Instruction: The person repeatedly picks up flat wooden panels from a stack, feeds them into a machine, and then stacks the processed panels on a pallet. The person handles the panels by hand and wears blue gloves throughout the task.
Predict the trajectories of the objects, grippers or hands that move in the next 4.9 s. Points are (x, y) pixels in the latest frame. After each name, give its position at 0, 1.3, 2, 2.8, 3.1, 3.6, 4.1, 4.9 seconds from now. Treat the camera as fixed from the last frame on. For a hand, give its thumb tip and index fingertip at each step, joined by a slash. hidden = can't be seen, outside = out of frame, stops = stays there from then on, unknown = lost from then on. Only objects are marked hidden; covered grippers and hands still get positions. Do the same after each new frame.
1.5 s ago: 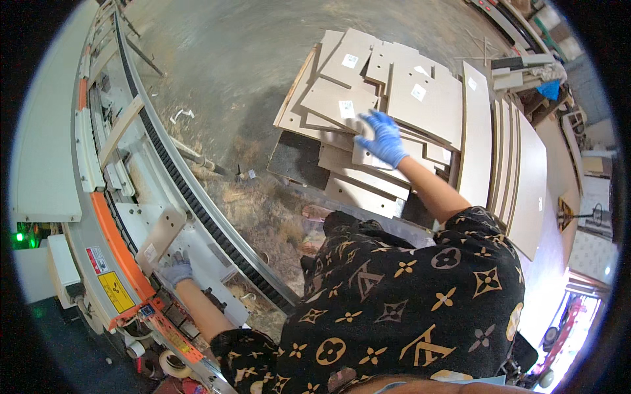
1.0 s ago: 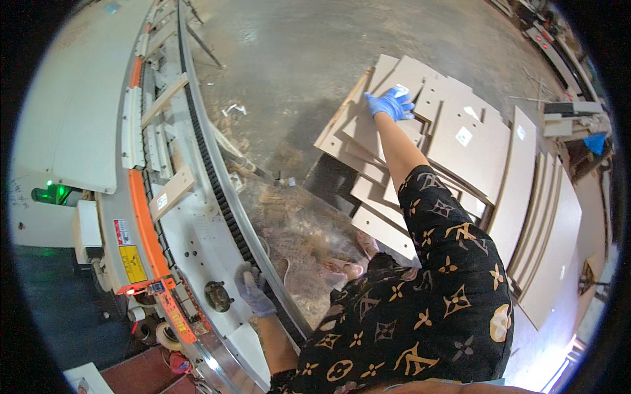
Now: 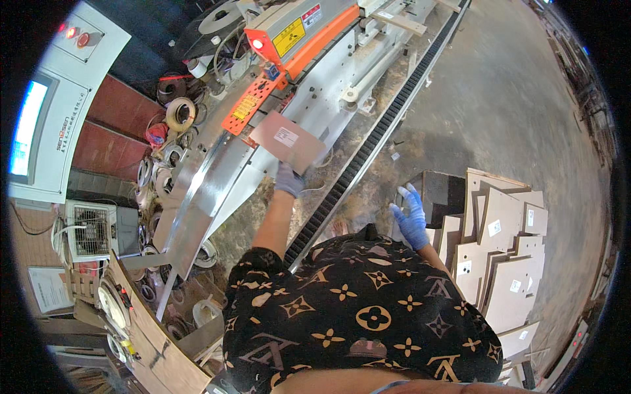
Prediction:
small beige panel: (288, 141) (279, 110) (325, 66) (325, 66) hidden hidden hidden hidden
notched beige panel: (501, 219) (501, 219) (500, 207) (418, 185) (323, 144) (265, 127) (265, 122) (323, 63)
small beige panel: (535, 219) (535, 219) (535, 219) (535, 219) (535, 219) (535, 219) (535, 219) (544, 196)
left hand: (291, 151)/(295, 148) (278, 117)/(287, 118) (332, 123)/(339, 122) (397, 184)/(397, 177) (324, 170)/(324, 163) (270, 129)/(278, 126) (270, 118)/(278, 113) (309, 115)/(315, 115)
right hand: (391, 208)/(400, 189) (413, 205)/(417, 195) (491, 211)/(509, 220) (474, 216)/(480, 210) (458, 192)/(458, 184) (438, 194)/(437, 187) (444, 199)/(444, 192) (525, 183)/(535, 197)

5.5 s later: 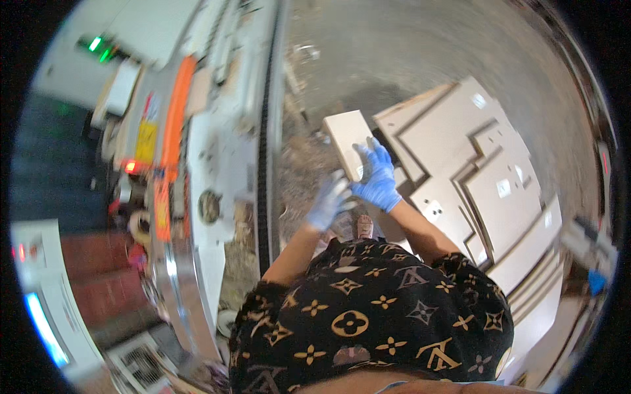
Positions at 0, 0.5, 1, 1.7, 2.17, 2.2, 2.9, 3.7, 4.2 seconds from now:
small beige panel: (350, 143) (195, 215) (187, 199) (205, 152) (212, 106) (212, 106) (212, 106) hidden hidden
beige panel with drilled holes: (501, 192) (501, 192) (501, 192) (511, 180) (474, 167) (470, 165) (207, 197) (168, 207) (187, 172)
left hand: (336, 182)/(336, 173) (213, 215)/(219, 207) (194, 201)/(199, 194) (206, 161)/(213, 156) (369, 177)/(368, 166) (381, 179)/(379, 170) (225, 226)/(226, 222) (178, 227)/(184, 217) (179, 196)/(185, 196)
right hand: (353, 183)/(359, 146) (303, 215)/(297, 193) (321, 210)/(319, 193) (499, 183)/(511, 185) (491, 167)/(505, 165) (484, 166)/(497, 162) (364, 155)/(363, 146) (338, 170)/(337, 161) (476, 149)/(495, 150)

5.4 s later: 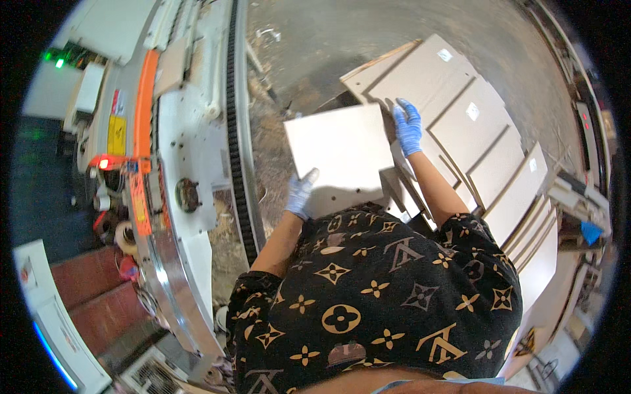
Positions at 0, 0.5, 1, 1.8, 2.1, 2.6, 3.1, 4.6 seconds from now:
notched beige panel with drilled holes: (340, 158) (188, 218) (161, 229) (176, 182) (177, 166) (185, 106) (185, 106) hidden
long narrow beige panel: (516, 195) (516, 195) (516, 195) (516, 195) (516, 195) (533, 195) (511, 202) (306, 206)
large rectangular beige panel: (496, 167) (496, 167) (496, 167) (496, 167) (512, 156) (512, 146) stops
left hand: (315, 170)/(312, 166) (197, 236)/(198, 230) (183, 244)/(190, 231) (179, 196)/(184, 193) (182, 184)/(184, 185) (249, 151)/(233, 142) (370, 151)/(367, 133) (253, 203)/(257, 192)
right hand: (391, 110)/(395, 103) (354, 131)/(353, 123) (338, 142)/(336, 137) (431, 130)/(438, 123) (499, 156)/(512, 167) (511, 176)/(522, 186) (511, 201)/(520, 214) (400, 143)/(404, 138)

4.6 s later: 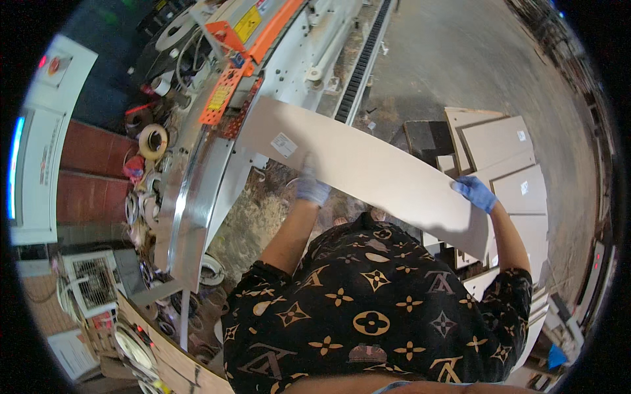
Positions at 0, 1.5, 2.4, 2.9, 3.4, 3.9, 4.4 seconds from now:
long narrow beige panel: (365, 172) (455, 14) (455, 14) (455, 14) (455, 14) hidden hidden
large rectangular beige panel: (527, 241) (527, 241) (521, 213) (501, 194) (393, 141) (280, 146) (262, 134)
left hand: (308, 151)/(316, 146) (270, 95)/(272, 93) (390, 153)/(389, 142) (460, 193)/(449, 181) (318, 168)/(319, 158) (225, 193)/(237, 181) (251, 176)/(264, 169)
right hand: (452, 187)/(455, 188) (483, 178)/(490, 176) (520, 244)/(524, 252) (487, 242)/(501, 243) (418, 180)/(416, 171) (319, 174)/(321, 164) (281, 170)/(282, 161)

